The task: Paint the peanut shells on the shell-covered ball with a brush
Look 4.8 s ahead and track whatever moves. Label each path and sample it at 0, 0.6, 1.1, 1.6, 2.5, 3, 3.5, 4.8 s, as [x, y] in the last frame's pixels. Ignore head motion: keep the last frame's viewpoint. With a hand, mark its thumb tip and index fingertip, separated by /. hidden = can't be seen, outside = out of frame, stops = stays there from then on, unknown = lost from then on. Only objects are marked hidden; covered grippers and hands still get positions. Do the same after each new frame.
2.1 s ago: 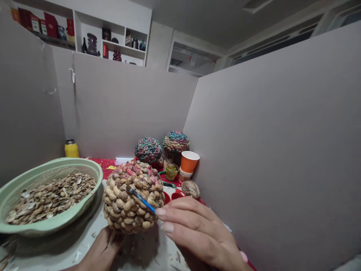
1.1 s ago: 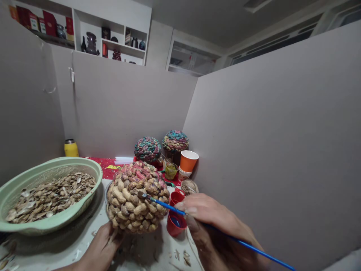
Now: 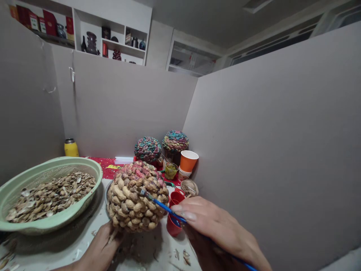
peanut-shell ball on a stem: [138, 197] [136, 196] [133, 192] [131, 191] [130, 190] [131, 190] [136, 194] [139, 197]
blue paintbrush: [195, 227] [193, 228] [245, 226] [217, 211] [197, 211] [208, 215] hidden [189, 204]
left hand: [124, 226]/[130, 221] [127, 225]/[130, 220] [125, 221]/[132, 222] [125, 224]/[129, 226] [129, 228]/[118, 248] [128, 227]/[120, 249] [126, 227]/[131, 225] [127, 228]/[133, 225]
right hand: [188, 221]/[185, 217] [184, 223]/[181, 216] [209, 213]/[215, 207] [209, 210]/[210, 210] [191, 213]/[191, 215] [212, 213]/[214, 214] unknown

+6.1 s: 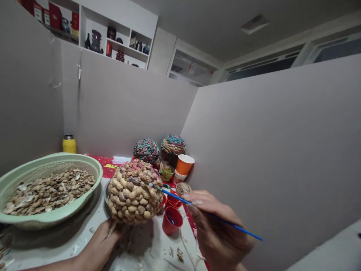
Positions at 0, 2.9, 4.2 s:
peanut-shell ball on a stem: [135, 192] [125, 186] hidden
blue paintbrush: [204, 212] [191, 206] [185, 212]
left hand: [125, 220]/[130, 220] [122, 216]/[116, 241] unknown
right hand: [187, 206]/[194, 206] [185, 208]/[185, 196] [176, 213]/[177, 203]

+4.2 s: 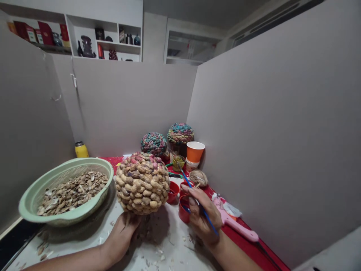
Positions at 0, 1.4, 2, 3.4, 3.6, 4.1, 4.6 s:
peanut-shell ball on a stem: hidden [144, 186] [139, 183] [138, 182] [136, 183] [130, 180] [128, 179]
blue paintbrush: [197, 199] [200, 198] [200, 202] [205, 202] [207, 206] [232, 195] [220, 191]
right hand: [189, 202]/[187, 191] [193, 200]/[191, 189] [194, 201]/[189, 191] [201, 208]/[196, 193] [198, 206]/[197, 196] [223, 192]/[217, 184] [215, 187]/[213, 193]

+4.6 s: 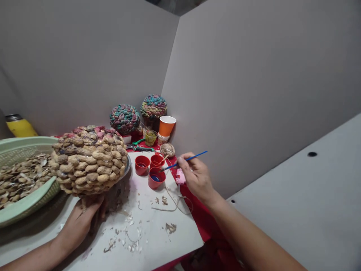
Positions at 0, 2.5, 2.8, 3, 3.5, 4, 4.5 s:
peanut-shell ball on a stem: [90, 161] [102, 166] stops
blue paintbrush: [184, 161] [154, 149] [156, 152] [162, 153] [152, 166] [161, 177] [191, 172]
left hand: [103, 195]/[104, 208] [105, 196]/[104, 212] [101, 196]/[105, 214] stops
right hand: [180, 159]/[177, 164] [156, 144]/[153, 149] [158, 147]/[155, 151] [163, 150]/[160, 154] [146, 168]/[142, 166] [155, 178]/[150, 178] [182, 172]/[184, 172]

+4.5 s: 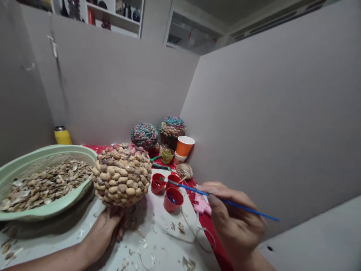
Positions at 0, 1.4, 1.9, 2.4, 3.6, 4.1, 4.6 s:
blue paintbrush: [217, 199] [200, 191] [210, 188] [199, 185] [181, 214] [167, 203] [199, 215]
right hand: [206, 197]/[209, 197] [195, 187]/[196, 193] [208, 183]/[209, 188] [192, 180]/[194, 185] [173, 205]/[165, 209] [178, 213]/[166, 206] [197, 212]/[193, 211]

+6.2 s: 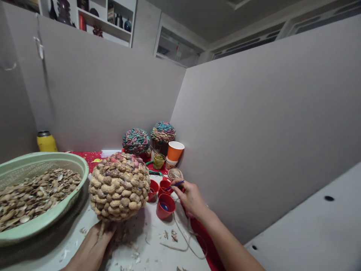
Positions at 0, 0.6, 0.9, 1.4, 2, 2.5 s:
blue paintbrush: [175, 184] [176, 186] [184, 184] [195, 178] [169, 192] [177, 193]
left hand: [115, 222]/[111, 240] [116, 221]/[109, 242] [116, 223]/[109, 242] [114, 220]/[114, 231] [111, 221]/[116, 216] [110, 221]/[116, 217]
right hand: [172, 186]/[170, 187] [171, 188]/[171, 188] [182, 181]/[185, 182] [197, 177]/[198, 177] [162, 193]/[164, 196] [167, 191]/[168, 191]

